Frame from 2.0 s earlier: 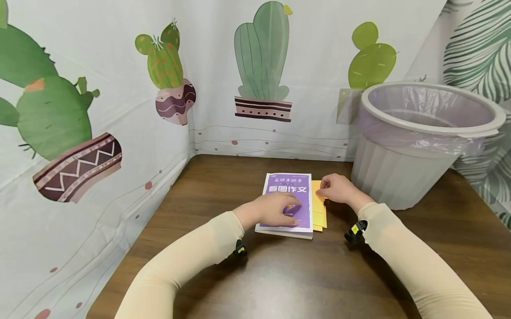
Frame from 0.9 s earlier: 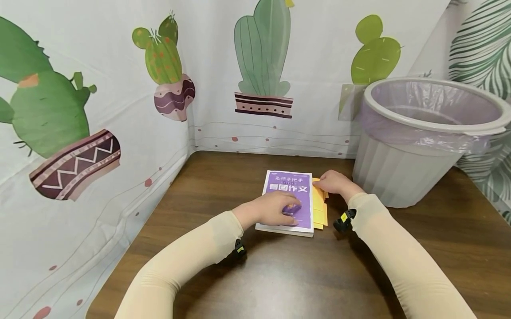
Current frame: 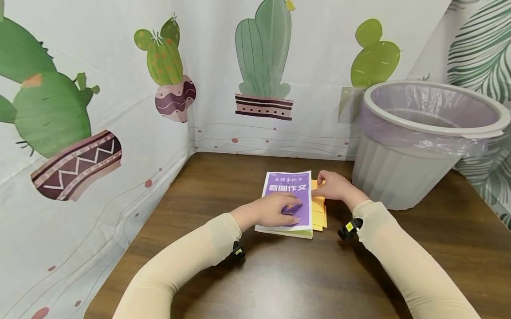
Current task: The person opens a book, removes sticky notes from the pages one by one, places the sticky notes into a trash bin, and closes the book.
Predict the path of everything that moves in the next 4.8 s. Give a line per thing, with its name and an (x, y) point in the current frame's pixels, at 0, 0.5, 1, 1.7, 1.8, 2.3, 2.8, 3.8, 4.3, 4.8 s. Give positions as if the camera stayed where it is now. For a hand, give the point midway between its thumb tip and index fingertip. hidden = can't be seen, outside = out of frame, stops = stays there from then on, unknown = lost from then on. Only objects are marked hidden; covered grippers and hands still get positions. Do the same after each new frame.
purple-covered book: (286, 203) (283, 202) (279, 201) (267, 201) (266, 202) (265, 203) (264, 204) (269, 204) stops
left hand: (295, 211) (292, 189) (266, 176) (234, 183) (232, 184) (236, 194) (243, 193) (271, 182) (274, 180) (280, 175)
right hand: (309, 189) (291, 176) (264, 171) (248, 181) (248, 183) (250, 188) (251, 189) (279, 186) (295, 188) (300, 188)

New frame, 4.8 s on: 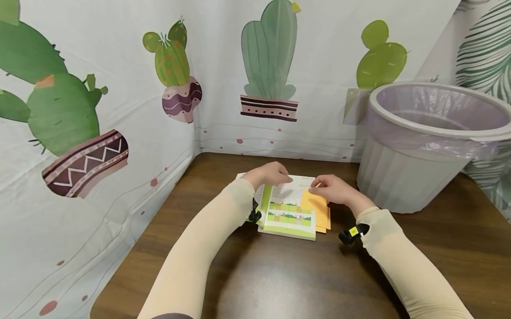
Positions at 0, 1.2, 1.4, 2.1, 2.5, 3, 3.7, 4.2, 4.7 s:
left hand: (284, 177) (289, 185) (289, 185) (286, 190) stops

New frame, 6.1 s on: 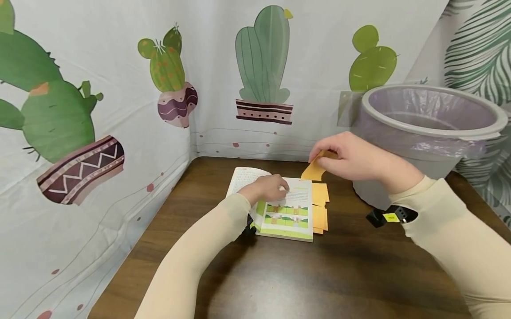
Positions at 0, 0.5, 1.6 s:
orange sticky note: (315, 168) (328, 135) (414, 63)
right hand: (309, 161) (320, 129) (405, 47)

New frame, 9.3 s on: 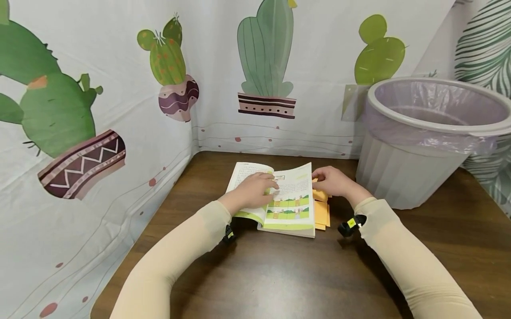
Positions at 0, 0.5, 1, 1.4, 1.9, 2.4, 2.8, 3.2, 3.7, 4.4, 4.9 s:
left hand: (270, 191) (254, 191) (244, 195) (239, 197) (234, 200) (231, 199) (228, 200) (222, 198) (226, 203) (248, 191) (263, 181)
right hand: (304, 183) (290, 174) (275, 172) (265, 172) (259, 176) (255, 181) (254, 182) (253, 186) (253, 187) (255, 184) (257, 183)

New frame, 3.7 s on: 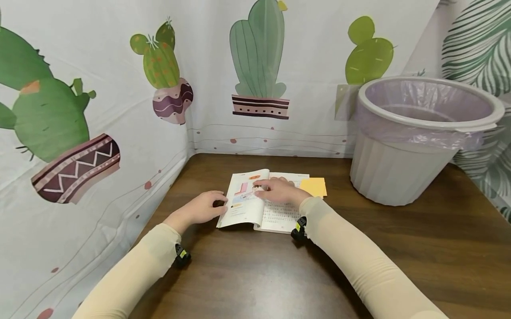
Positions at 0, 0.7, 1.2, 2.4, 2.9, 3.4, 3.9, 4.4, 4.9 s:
left hand: (222, 204) (244, 192) (259, 182) (279, 177) (282, 184) (279, 187) stops
right hand: (249, 188) (250, 185) (253, 184) (284, 182) (304, 178) (304, 182) stops

